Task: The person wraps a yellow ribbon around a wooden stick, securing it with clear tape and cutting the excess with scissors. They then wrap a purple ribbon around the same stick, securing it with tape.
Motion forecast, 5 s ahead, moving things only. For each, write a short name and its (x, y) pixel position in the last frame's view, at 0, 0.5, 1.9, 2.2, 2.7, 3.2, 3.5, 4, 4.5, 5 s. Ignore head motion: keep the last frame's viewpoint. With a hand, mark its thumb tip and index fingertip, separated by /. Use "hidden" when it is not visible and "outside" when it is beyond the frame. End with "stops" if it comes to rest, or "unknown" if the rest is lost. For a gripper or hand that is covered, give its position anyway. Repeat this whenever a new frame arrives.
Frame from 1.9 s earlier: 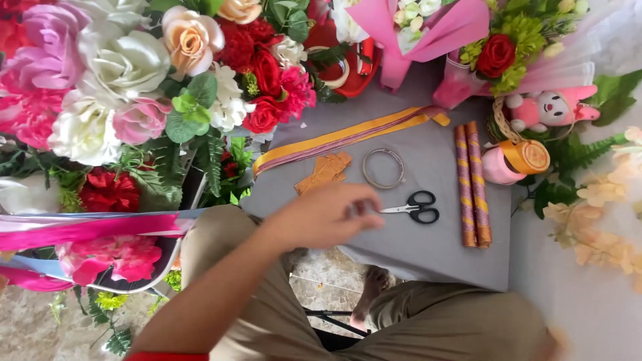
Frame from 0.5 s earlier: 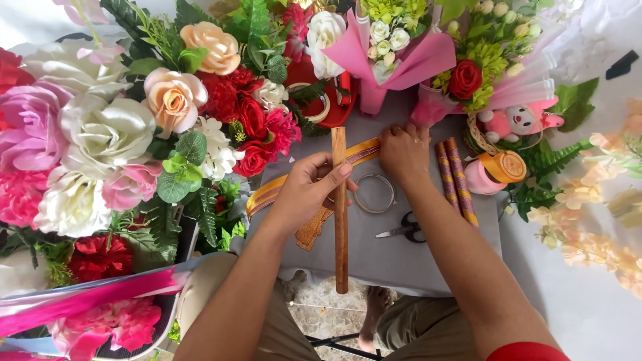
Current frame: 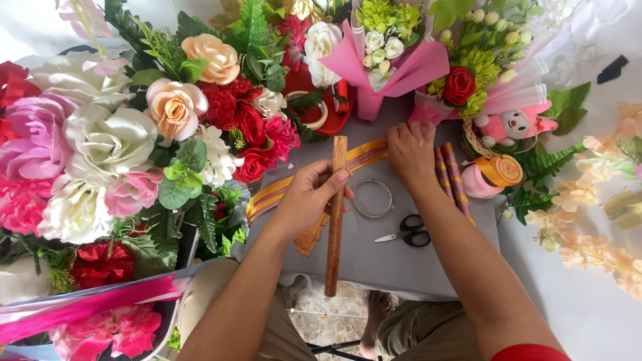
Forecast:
wooden stick: (336, 215) (332, 215) (375, 252) (351, 242) (353, 235) (363, 245) (374, 240) (415, 232) (399, 227) (392, 226)
yellow ribbon: (326, 165) (326, 159) (443, 296) (417, 290) (458, 253) (514, 293) (433, 264) (425, 261) (416, 257) (413, 258)
left hand: (347, 170)/(350, 177) (343, 170)/(349, 177) (399, 280)/(389, 285) (376, 263)/(358, 267) (374, 253)/(360, 259) (389, 246)/(384, 238) (403, 216)/(393, 234) (434, 215)/(425, 237) (425, 218)/(402, 244) (416, 220)/(388, 239)
right hand: (396, 137)/(395, 138) (390, 133)/(395, 134) (513, 311)/(521, 337) (473, 319)/(475, 333) (566, 269)/(557, 274) (633, 247)/(641, 242) (450, 237)/(454, 233) (439, 227)/(443, 222) (428, 229)/(436, 226) (424, 228)/(428, 223)

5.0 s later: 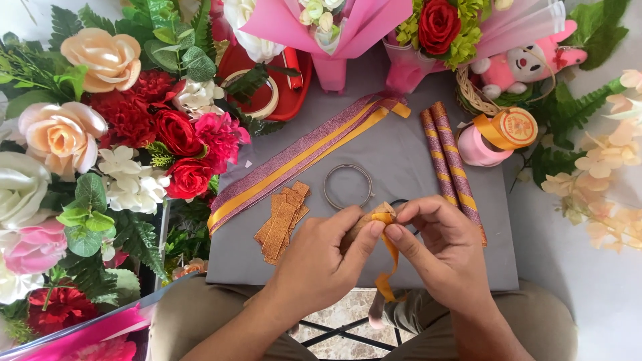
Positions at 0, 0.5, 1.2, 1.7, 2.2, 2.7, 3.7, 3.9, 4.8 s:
wooden stick: (349, 235) (279, 241) (303, 256) (320, 261) (320, 261) (314, 260) (302, 256) (309, 259) (315, 263)
yellow ribbon: (392, 256) (352, 243) (371, 262) (390, 275) (389, 279) (376, 281) (355, 283) (358, 283) (366, 289)
thin roll of clear tape: (348, 188) (348, 188) (357, 193) (364, 212) (366, 215) (359, 213) (339, 199) (343, 202) (351, 210)
black-handled scissors: (398, 208) (398, 208) (398, 208) (398, 208) (398, 208) (398, 208) (410, 235) stops
left hand: (377, 225)/(346, 250) (337, 203)/(314, 229) (369, 238)/(350, 241) (384, 275)/(357, 269) (384, 279)/(354, 273) (368, 275)/(344, 272) (331, 268)/(331, 263) (336, 270)/(337, 266) (346, 280)/(345, 269)
right hand: (393, 230)/(398, 222) (376, 203)/(373, 195) (393, 203)/(378, 213) (418, 197)/(408, 186) (409, 201)/(404, 205) (418, 196)/(406, 196) (398, 259)/(402, 238) (392, 266)/(398, 248) (390, 254)/(399, 250)

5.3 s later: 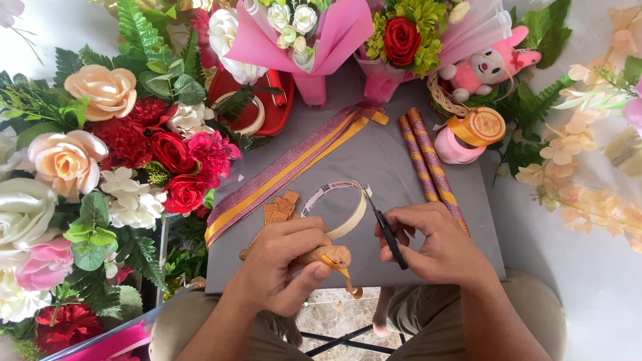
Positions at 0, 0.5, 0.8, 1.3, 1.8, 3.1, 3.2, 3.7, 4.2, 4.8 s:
wooden stick: (301, 258) (298, 257) (296, 256) (280, 244) (259, 244) (267, 256) (267, 255) (273, 264) (276, 271) (277, 274)
yellow ribbon: (347, 279) (344, 278) (341, 277) (335, 262) (329, 253) (334, 261) (333, 261) (339, 273) (356, 240) (358, 242)
thin roll of clear tape: (333, 210) (331, 210) (329, 209) (311, 196) (286, 191) (300, 203) (300, 204) (309, 209) (314, 218) (317, 219)
black-handled scissors: (387, 231) (386, 230) (387, 228) (388, 211) (368, 226) (360, 228) stops
small piece of clear tape: hidden hidden (365, 189) (368, 180) (350, 210) hidden hidden (370, 225) (362, 235) (360, 237)
left hand: (326, 266)/(329, 263) (320, 263)/(325, 263) (319, 262)/(321, 264) (312, 234)/(302, 247) (312, 209)/(294, 232) (333, 230)/(316, 247) (334, 231)/(316, 248) (347, 239)/(325, 250) (351, 249)/(331, 253) (360, 249)/(336, 251)
right hand: (376, 247)/(383, 245) (388, 239)/(383, 250) (377, 242)/(388, 246) (392, 224)/(397, 220) (371, 216)/(372, 212) (359, 199)/(362, 198) (362, 200)/(364, 198) (377, 222)/(376, 209) (370, 229)/(367, 220) (367, 231)/(368, 230)

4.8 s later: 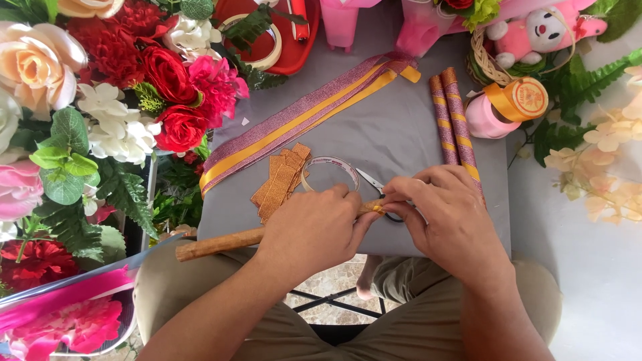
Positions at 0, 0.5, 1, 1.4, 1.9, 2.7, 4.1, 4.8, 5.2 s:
wooden stick: (281, 232) (279, 231) (278, 227) (281, 226) (282, 222) (286, 220) (324, 206) (347, 201) (358, 208)
yellow ribbon: (374, 208) (371, 207) (376, 208) (379, 203) (381, 200) (362, 234) (378, 233) (382, 241) (387, 245)
thin roll of clear tape: (330, 178) (327, 178) (331, 172) (335, 164) (335, 158) (332, 163) (399, 138) stops
left hand: (375, 216)/(346, 215) (373, 215)/(345, 215) (373, 214)/(342, 218) (377, 211)/(346, 215) (376, 208)/(349, 205) (371, 205)/(346, 207) (366, 199)/(363, 179) (377, 197)/(392, 167) (386, 196)/(400, 172)
right hand: (389, 197)/(390, 196) (376, 203)/(384, 196) (403, 195)/(400, 164) (383, 207)/(373, 200) (392, 192)/(373, 189) (392, 185)/(376, 183) (390, 188)/(391, 197) stops

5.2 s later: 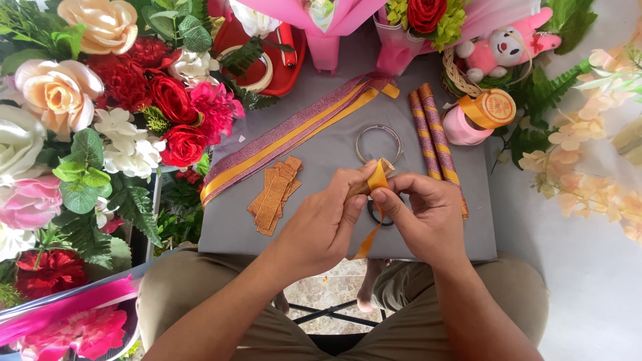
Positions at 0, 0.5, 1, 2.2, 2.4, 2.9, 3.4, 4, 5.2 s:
wooden stick: (341, 209) (339, 226) (356, 210) (357, 239) (361, 215) (360, 218) (360, 223) (362, 225) (365, 213)
yellow ribbon: (368, 241) (372, 244) (382, 242) (386, 236) (384, 241) (384, 238) stops
left hand: (362, 194)/(375, 173) (356, 197)/(376, 174) (369, 207)/(377, 169) (359, 204)/(374, 170) (373, 209)/(381, 162) (369, 207)/(377, 163) (364, 207)/(374, 163) (367, 206)/(377, 163) (375, 204)/(382, 160)
right hand: (371, 192)/(377, 198) (373, 192)/(381, 196) (382, 185)/(387, 197) (369, 195)/(366, 202) (386, 186)/(386, 194) (383, 185)/(384, 183) (382, 184)/(381, 177) (383, 183)/(383, 178) (384, 178)/(383, 178)

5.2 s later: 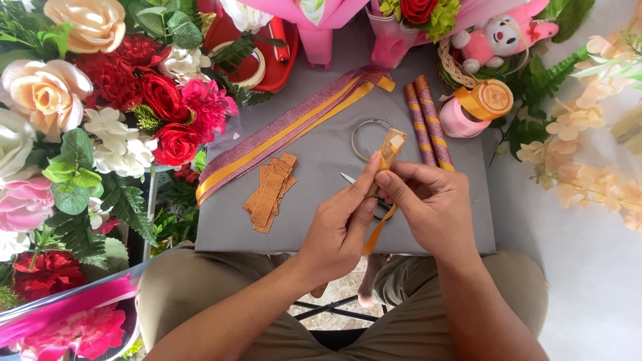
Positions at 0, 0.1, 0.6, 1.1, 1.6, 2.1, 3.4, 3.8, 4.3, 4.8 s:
small piece of clear tape: (396, 141) (394, 139) (391, 137) (397, 139) (394, 134) (389, 130) hidden hidden hidden hidden

